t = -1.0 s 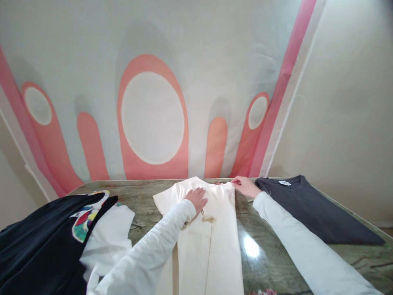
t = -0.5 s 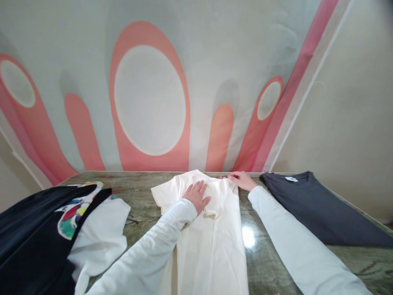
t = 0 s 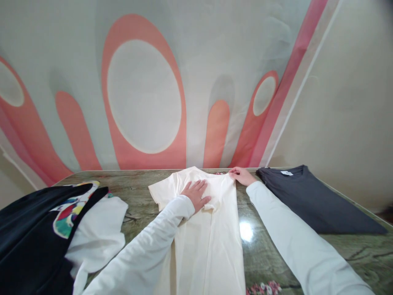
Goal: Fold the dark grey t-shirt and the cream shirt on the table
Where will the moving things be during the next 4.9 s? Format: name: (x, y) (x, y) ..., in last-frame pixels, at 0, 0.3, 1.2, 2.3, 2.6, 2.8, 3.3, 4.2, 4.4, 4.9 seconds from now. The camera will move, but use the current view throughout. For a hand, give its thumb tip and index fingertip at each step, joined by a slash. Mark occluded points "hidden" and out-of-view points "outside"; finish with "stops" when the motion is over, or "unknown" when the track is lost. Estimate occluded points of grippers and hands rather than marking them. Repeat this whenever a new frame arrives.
cream t-shirt: (201, 233) (202, 232) (201, 233) (201, 235) (201, 234) (201, 237) (201, 241) stops
left hand: (210, 198)/(208, 184) (206, 193)/(207, 184) (220, 207)/(221, 194) unknown
right hand: (231, 174)/(230, 173) (238, 173)/(232, 169) (234, 174)/(231, 173) (230, 183)/(233, 175) (227, 186)/(229, 174) (223, 190)/(222, 179) (223, 203)/(220, 192) (218, 225)/(213, 221) stops

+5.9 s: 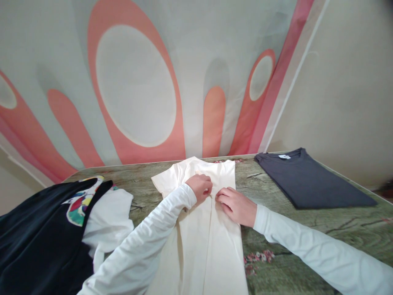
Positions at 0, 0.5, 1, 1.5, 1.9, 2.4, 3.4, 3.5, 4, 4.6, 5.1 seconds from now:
cream t-shirt: (202, 225) (202, 225) (201, 223) (203, 220) (203, 218) stops
left hand: (207, 193)/(209, 194) (213, 190)/(217, 185) (216, 191)/(220, 184) (217, 195)/(217, 181) (204, 177)/(203, 174) (203, 178)/(202, 169) (203, 182)/(204, 183) (206, 181)/(207, 182) (217, 175)/(216, 167) (207, 171)/(206, 166) (199, 169)/(200, 169)
right hand: (224, 205)/(217, 204) (224, 205)/(218, 206) (227, 194)/(218, 188) (226, 175)/(227, 165) (226, 168)/(226, 160) (204, 167)/(203, 167) (218, 157)/(215, 156) (223, 161)/(218, 160) (224, 169)/(219, 168) (221, 168)/(218, 166) (221, 168)/(218, 166)

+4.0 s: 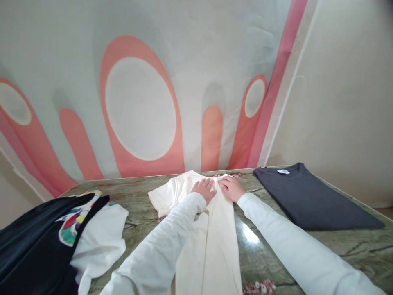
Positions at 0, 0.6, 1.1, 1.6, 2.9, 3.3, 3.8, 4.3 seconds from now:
left hand: (216, 191)/(215, 182) (205, 186)/(205, 180) (198, 184)/(198, 184) (195, 183)/(197, 180) (215, 196)/(212, 184) (193, 185)/(195, 178) (214, 197)/(209, 185) (196, 188)/(197, 187)
right hand: (223, 185)/(218, 183) (220, 183)/(217, 180) (220, 183)/(217, 180) (220, 183)/(217, 180) (221, 186)/(223, 175) stops

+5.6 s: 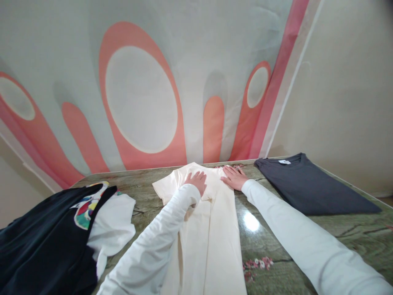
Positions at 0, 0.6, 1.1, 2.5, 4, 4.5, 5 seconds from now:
cream t-shirt: (204, 229) (201, 228) (203, 229) (210, 228) (207, 218) (207, 215) (210, 221)
left hand: (207, 187)/(208, 178) (218, 208)/(222, 194) (226, 230)/(223, 203) unknown

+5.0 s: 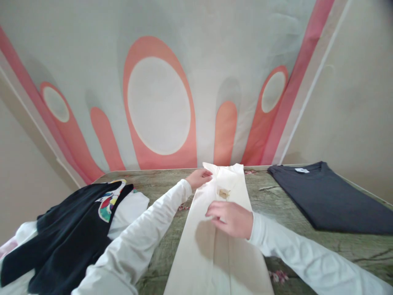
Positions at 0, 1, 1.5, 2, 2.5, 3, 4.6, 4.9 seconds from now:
cream t-shirt: (221, 225) (215, 248) (217, 248) (220, 237) (222, 249) (227, 247) (218, 247) (225, 247)
left hand: (213, 181)/(213, 178) (161, 240)/(167, 227) (132, 267)/(147, 249) (136, 260)/(143, 261) (137, 260)/(136, 265) (133, 261)/(131, 264) (130, 258)/(132, 263) (134, 276)/(143, 272)
right hand: (215, 220)/(208, 218) (268, 214)/(272, 211) (269, 181)/(270, 183) (247, 172)/(248, 173) (251, 173)/(253, 174) (256, 172)/(258, 173) unknown

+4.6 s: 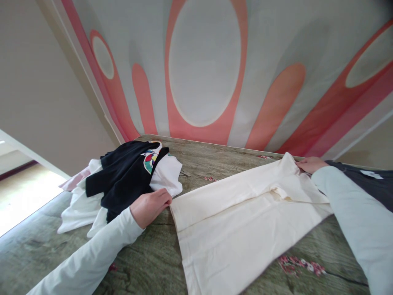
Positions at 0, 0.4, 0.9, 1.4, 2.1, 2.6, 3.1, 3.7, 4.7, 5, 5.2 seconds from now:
cream t-shirt: (249, 218) (249, 219) (248, 219) (249, 219) (247, 213) (249, 215) (269, 215) (266, 207) (264, 201) (268, 204) (265, 204)
left hand: (169, 203)/(169, 207) (175, 217)/(180, 216) (173, 216)/(172, 219) (170, 208)/(180, 201) (173, 222)/(191, 217) (187, 260)/(200, 235) (255, 267)/(265, 245) (290, 284)/(282, 234) (203, 153)/(203, 151) (198, 154)/(199, 153) (194, 154)/(195, 154)

